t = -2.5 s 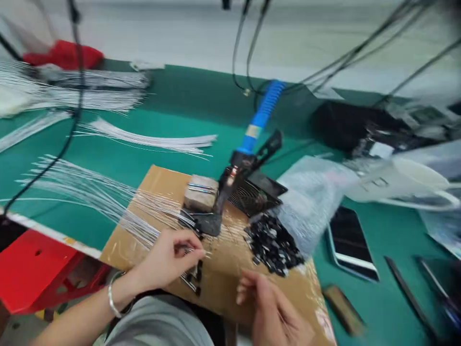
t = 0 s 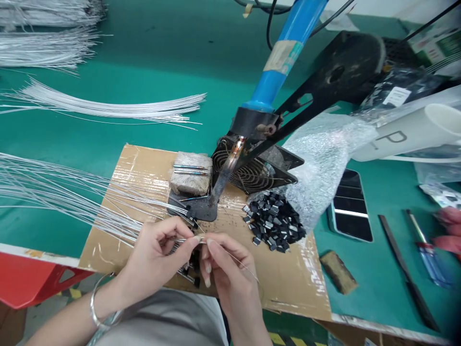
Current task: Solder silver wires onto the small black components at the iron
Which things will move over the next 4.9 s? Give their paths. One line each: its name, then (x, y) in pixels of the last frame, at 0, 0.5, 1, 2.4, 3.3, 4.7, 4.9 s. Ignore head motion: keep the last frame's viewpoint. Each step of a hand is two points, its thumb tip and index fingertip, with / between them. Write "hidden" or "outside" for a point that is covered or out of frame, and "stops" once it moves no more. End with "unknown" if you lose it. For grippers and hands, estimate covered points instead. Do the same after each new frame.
thin solder wire: (232, 256) (235, 259) (242, 260) hidden (233, 259) (251, 251) (245, 256)
small black component: hidden hidden hidden hidden hidden (219, 233) (207, 232)
left hand: (196, 235)/(189, 250) (194, 236)/(191, 250) (195, 232)/(191, 248) (194, 242)/(193, 255) (192, 234)/(192, 244) (192, 231)/(193, 240) (194, 232)/(196, 241)
right hand: (209, 243)/(200, 242) (210, 239)/(202, 247) (218, 239)/(203, 234) (207, 246)/(205, 255) (219, 242)/(207, 240) (222, 232)/(222, 234) (211, 228)/(210, 232)

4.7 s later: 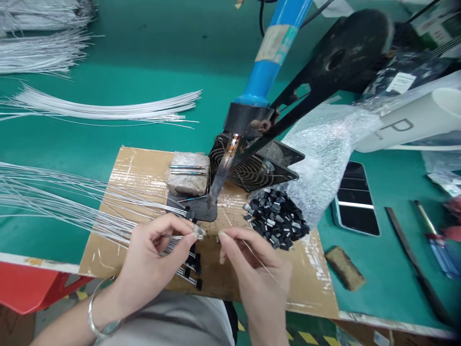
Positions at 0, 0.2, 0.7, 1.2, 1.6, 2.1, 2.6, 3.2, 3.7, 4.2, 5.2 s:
thin solder wire: (252, 252) (246, 258) (242, 258) (232, 232) (259, 284) (251, 259) (253, 253) (254, 255) (254, 256) (253, 256) (251, 257)
small bunch of silver wires: (101, 208) (102, 206) (103, 203) (103, 202) (102, 197) (103, 190) (102, 187) (101, 187) (99, 187) stops
small black component: (219, 235) (207, 234) (204, 234) (207, 233) (205, 225) (209, 214) stops
left hand: (191, 233)/(193, 243) (193, 234)/(195, 243) (194, 232)/(196, 242) (194, 231)/(195, 240) (195, 222)/(195, 229) (197, 212)/(199, 219) stops
right hand: (222, 233)/(222, 235) (210, 230)/(209, 233) (207, 228)/(208, 233) (235, 230)/(219, 217) (235, 237)/(232, 254) (224, 224)/(230, 243) (225, 220)/(230, 239) (226, 221)/(232, 237) (225, 218)/(232, 238) (225, 222)/(230, 238) (220, 225)/(227, 239)

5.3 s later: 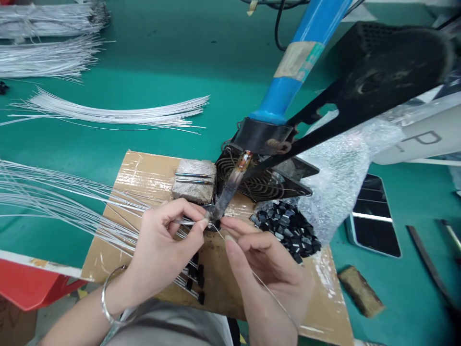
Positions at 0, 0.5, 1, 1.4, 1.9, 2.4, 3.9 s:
thin solder wire: (259, 279) (258, 278) (257, 281) (254, 283) (252, 286) (251, 285) (249, 283)
small bunch of silver wires: (101, 194) (100, 194) (97, 194) (95, 194) (94, 194) stops
right hand: (227, 239)/(234, 256) (226, 236)/(231, 253) (224, 239)/(231, 254) (222, 241)/(229, 255) (222, 242)/(227, 253) (221, 241)/(225, 251) (219, 241)/(223, 249)

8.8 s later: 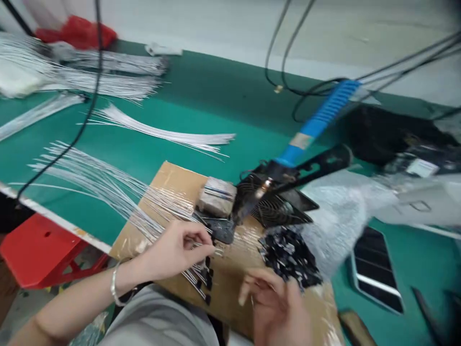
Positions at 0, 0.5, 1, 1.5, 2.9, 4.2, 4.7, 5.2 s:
thin solder wire: hidden (249, 277) (251, 275) (255, 277) (255, 281) (259, 281) (305, 306) (292, 308)
small bunch of silver wires: (126, 197) (141, 192) (143, 193) (145, 197) (148, 199) (151, 202) (152, 202) (154, 199)
left hand: (216, 248)/(210, 254) (217, 246)/(210, 253) (216, 246)/(211, 257) (215, 251)/(210, 263) (216, 247)/(214, 260) (217, 249)/(217, 262) (215, 244)/(217, 248) (215, 244)/(217, 250)
right hand: (287, 285)/(251, 281) (225, 255)/(220, 249) (227, 252)/(220, 252) (227, 257)/(220, 262) (226, 256)/(222, 256) (234, 259)/(227, 259) (269, 256)/(268, 249) (266, 253)/(270, 253)

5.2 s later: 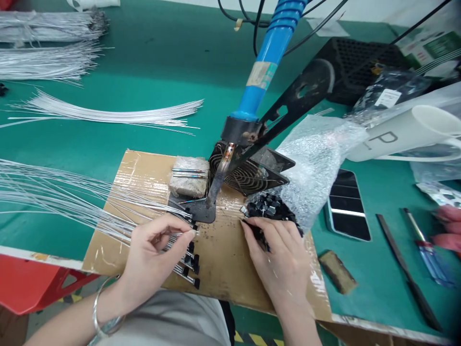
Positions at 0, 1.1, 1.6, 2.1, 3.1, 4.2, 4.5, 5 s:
thin solder wire: (274, 269) (250, 258) (248, 260) (245, 261) (245, 262) (255, 260) stops
small bunch of silver wires: (101, 205) (108, 203) (110, 203) (110, 203) (108, 191) (106, 187) stops
small black component: (243, 220) (210, 228) (207, 231) (207, 234) (209, 215) (211, 212) stops
left hand: (188, 233)/(191, 238) (193, 230)/(192, 237) (198, 231)/(200, 240) (198, 231)/(200, 240) (198, 214)/(198, 221) (199, 207)/(200, 212) stops
right hand: (246, 222)/(249, 222) (213, 225)/(211, 226) (210, 228)/(209, 229) (208, 230)/(207, 231) (223, 231)/(226, 247) (226, 225)/(230, 242) stops

